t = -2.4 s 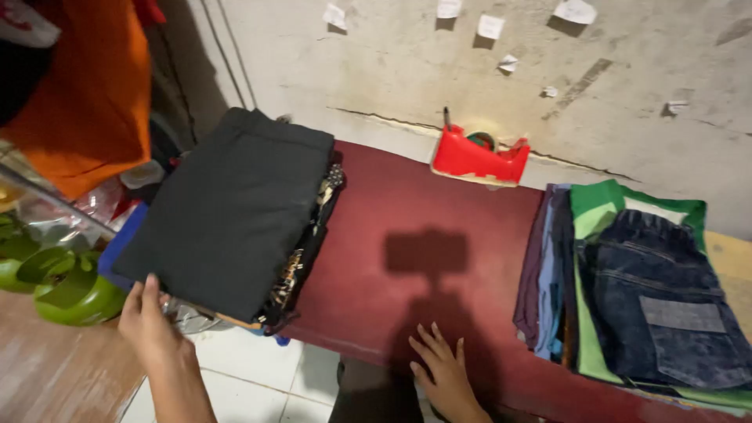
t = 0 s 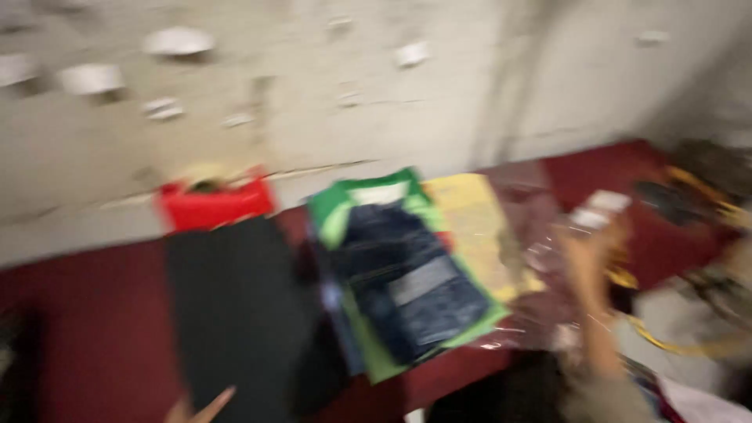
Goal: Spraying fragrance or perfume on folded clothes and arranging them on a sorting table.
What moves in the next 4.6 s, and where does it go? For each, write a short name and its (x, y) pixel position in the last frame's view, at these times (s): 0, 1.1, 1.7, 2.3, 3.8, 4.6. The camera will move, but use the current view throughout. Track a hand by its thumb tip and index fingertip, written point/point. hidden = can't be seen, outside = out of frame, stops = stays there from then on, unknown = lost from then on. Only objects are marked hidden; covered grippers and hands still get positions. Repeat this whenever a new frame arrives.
dark gray folded trousers: (244, 320) (244, 320) (244, 320) (228, 358) (225, 366) (203, 377)
clear spray bottle with white trigger: (593, 229) (287, 401) outside outside outside outside
left hand: (238, 413)/(240, 399) (178, 281)/(164, 275) (99, 358)/(64, 343) outside/(255, 415) (198, 337)/(177, 315) (63, 403)/(55, 379)
right hand: (553, 228)/(587, 211) (279, 355)/(275, 361) (309, 421)/(299, 402) outside/(336, 387) outside/(332, 405) outside

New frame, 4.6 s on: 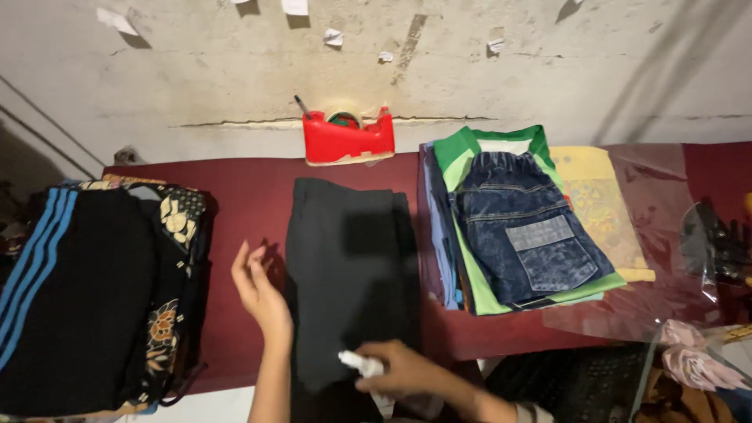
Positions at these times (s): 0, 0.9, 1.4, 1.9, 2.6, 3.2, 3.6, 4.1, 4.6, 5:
clear spray bottle with white trigger: (374, 382) (414, 191) (411, 177) stops
black pants with blue stripes: (80, 296) (80, 296) (80, 296) (88, 293) (46, 259) (283, 292) (348, 262) (345, 258) (362, 273) (360, 283)
black floral batik garment: (174, 282) (174, 282) (174, 282) (174, 282) (135, 256) (347, 270) (399, 243) (397, 239) (407, 250) (407, 250)
left hand: (256, 262)/(249, 244) (326, 324)/(298, 293) outside (56, 402)/(84, 404) (43, 318)/(46, 312) (274, 404)/(250, 385) (306, 337)/(277, 303) (311, 305)/(269, 285) (328, 311)/(277, 281) (322, 318)/(295, 297)
right hand: (360, 388)/(354, 367) (398, 166)/(420, 153) (350, 202)/(358, 174) (361, 228)/(362, 203) (175, 276)/(138, 299) (226, 197)/(195, 198) (329, 196)/(304, 195) (386, 231)/(361, 235) (404, 317)/(399, 301) (407, 326)/(407, 302)

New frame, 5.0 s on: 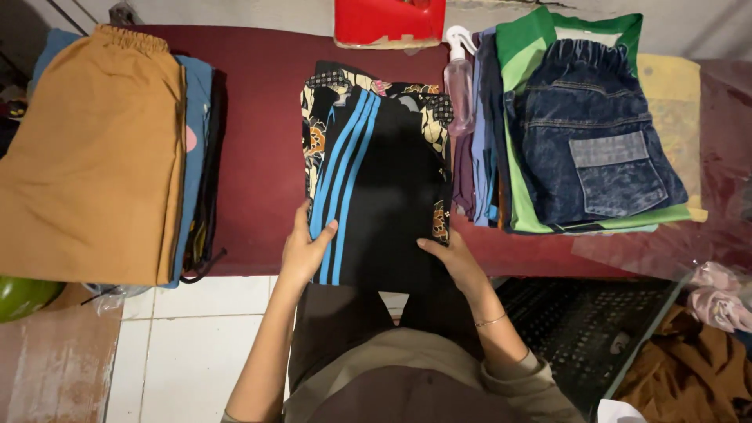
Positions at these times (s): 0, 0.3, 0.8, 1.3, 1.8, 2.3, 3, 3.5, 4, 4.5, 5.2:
clear spray bottle with white trigger: (459, 85) (459, 85) (459, 85) (459, 85) (459, 85) (459, 85) (459, 85) (459, 85) (459, 85) (451, 63) (475, 199)
black pants with blue stripes: (378, 190) (374, 191) (360, 173) (360, 173) (362, 164) (371, 152) (391, 133) (375, 183) (373, 176) stops
black floral batik garment: (437, 159) (429, 133) (306, 162) stops
left hand: (334, 222)/(307, 198) (337, 202)/(304, 167) (331, 102)/(315, 100) (301, 225)/(291, 227) (364, 253)/(348, 237) (393, 257)/(397, 235) (324, 203)/(330, 183) (339, 226)/(316, 196) (381, 276)/(394, 228) (366, 252)/(399, 213) (367, 282)/(389, 241)
right hand: (421, 241)/(423, 218) (435, 213)/(449, 190) (350, 170)/(367, 124) (355, 189)/(354, 174) (368, 192)/(364, 173) (330, 195)/(348, 123) (432, 126)/(457, 67) (405, 184)/(433, 138) (350, 146)/(350, 103) (435, 76)/(465, 45) (475, 180)/(465, 165)

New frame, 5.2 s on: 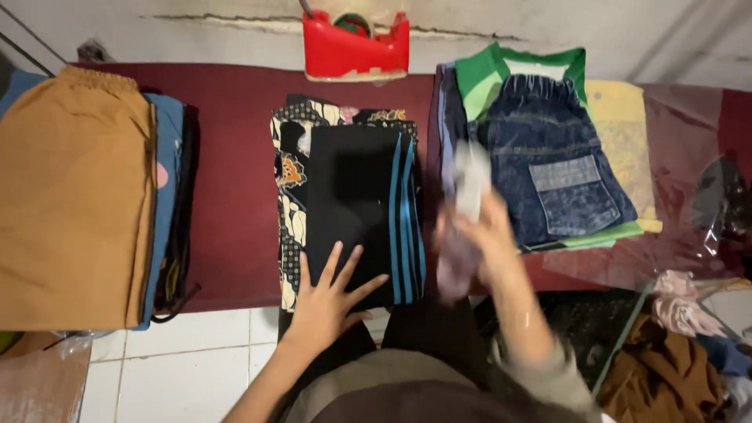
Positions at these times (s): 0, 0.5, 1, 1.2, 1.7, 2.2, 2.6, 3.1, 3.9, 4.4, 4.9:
clear spray bottle with white trigger: (463, 229) (447, 304) (453, 283) (431, 309) (453, 293) (464, 334) (466, 314) (452, 300) (451, 248) (471, 312) (457, 289)
black pants with blue stripes: (362, 214) (362, 214) (359, 215) (358, 202) (362, 217) (364, 222) (357, 218) (361, 218) (369, 237) (369, 237) (372, 272)
black floral batik garment: (293, 200) (293, 200) (293, 200) (293, 200) (293, 200) (293, 200) (293, 200) (293, 200) (293, 200) (296, 189) (347, 177)
left hand: (360, 313)/(381, 271) (396, 329)/(380, 287) (371, 282)/(374, 250) (351, 258)/(347, 228) (369, 272)/(371, 238) (395, 306)/(411, 272) (369, 283)/(391, 252) (363, 295)/(392, 257) (382, 182)/(385, 166) (415, 144)/(407, 130) (323, 166)/(331, 173)
right hand: (462, 210)/(451, 196) (434, 293)/(429, 277) (450, 266)/(446, 253) (419, 316)/(413, 288) (443, 290)/(438, 263) (452, 337)/(449, 317) (454, 311)/(456, 281) (426, 281)/(433, 268) (418, 213)/(449, 173) (464, 306)/(433, 282) (451, 255)/(429, 257)

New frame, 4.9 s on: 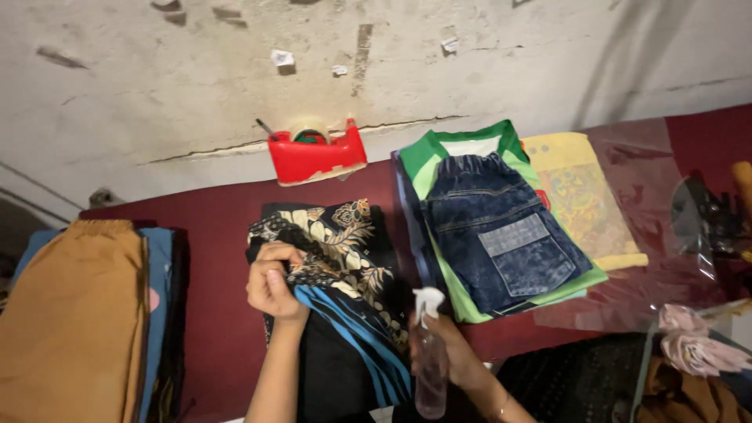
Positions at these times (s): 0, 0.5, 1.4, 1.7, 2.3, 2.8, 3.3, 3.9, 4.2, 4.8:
clear spray bottle with white trigger: (430, 355) (414, 321) (275, 272) (235, 279) (187, 290) stops
black pants with blue stripes: (343, 352) (323, 309) (323, 309) (323, 309) (323, 309) (323, 309) hidden hidden hidden hidden
black floral batik garment: (311, 264) (248, 266) stops
tan folded shorts: (73, 327) (73, 327) (73, 327) (73, 327) (63, 312) (149, 380) (326, 264) (353, 270) (342, 285) (334, 289)
blue garment with pink dots: (156, 315) (156, 315) (156, 315) (156, 315) (141, 312) (14, 344) (230, 262) (272, 227) (271, 263) (262, 254)
left hand: (274, 267)/(286, 269) (329, 202)/(323, 186) outside outside (54, 375)/(77, 360) outside (230, 396)/(242, 354) (300, 353)/(302, 341) (299, 358)/(300, 349) (315, 412)/(304, 408)
right hand: (430, 316)/(412, 322) (400, 314)/(398, 294) (270, 227)/(265, 247) (240, 253)/(259, 229) (192, 354)/(178, 367) (177, 290)/(159, 290) (333, 240)/(318, 240) (414, 244)/(397, 249) (436, 307)/(412, 302) (410, 331)/(425, 291)

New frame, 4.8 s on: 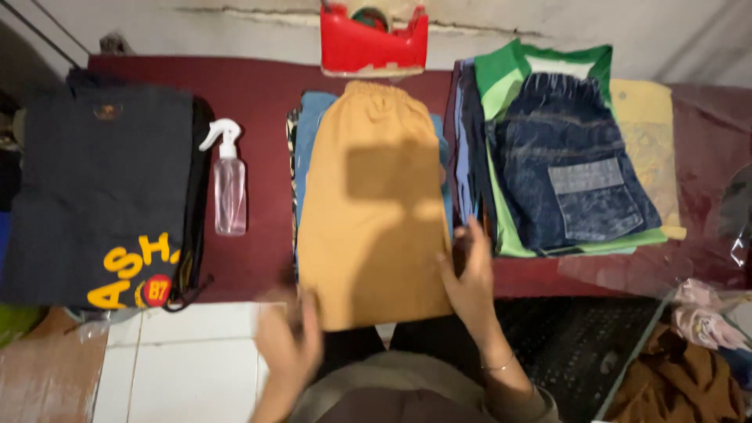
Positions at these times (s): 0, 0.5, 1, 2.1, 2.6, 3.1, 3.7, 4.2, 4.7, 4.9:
clear spray bottle with white trigger: (229, 181) (229, 181) (229, 181) (462, 287) (451, 300) (462, 197) (501, 357) (487, 331) (450, 294) (466, 298)
tan folded shorts: (374, 209) (374, 209) (374, 209) (374, 209) (374, 209) (374, 209) (374, 209) (356, 196) (355, 200) (357, 204)
left hand: (327, 315)/(316, 310) (412, 318)/(408, 310) (360, 350)/(357, 329) (403, 322)/(402, 288) (334, 306)/(314, 254) (332, 302)/(315, 255) (432, 297)/(424, 245) (373, 271)/(379, 254) (363, 258)/(364, 244) (378, 262)/(379, 240)
right hand: (435, 259)/(458, 223) (351, 164)/(348, 128) (320, 284)/(305, 240) (453, 267)/(461, 222) (419, 290)/(424, 256) (438, 163)/(445, 158) (481, 349)/(487, 333) (472, 333)/(471, 290) (436, 286)/(437, 268) (454, 285)/(455, 261)

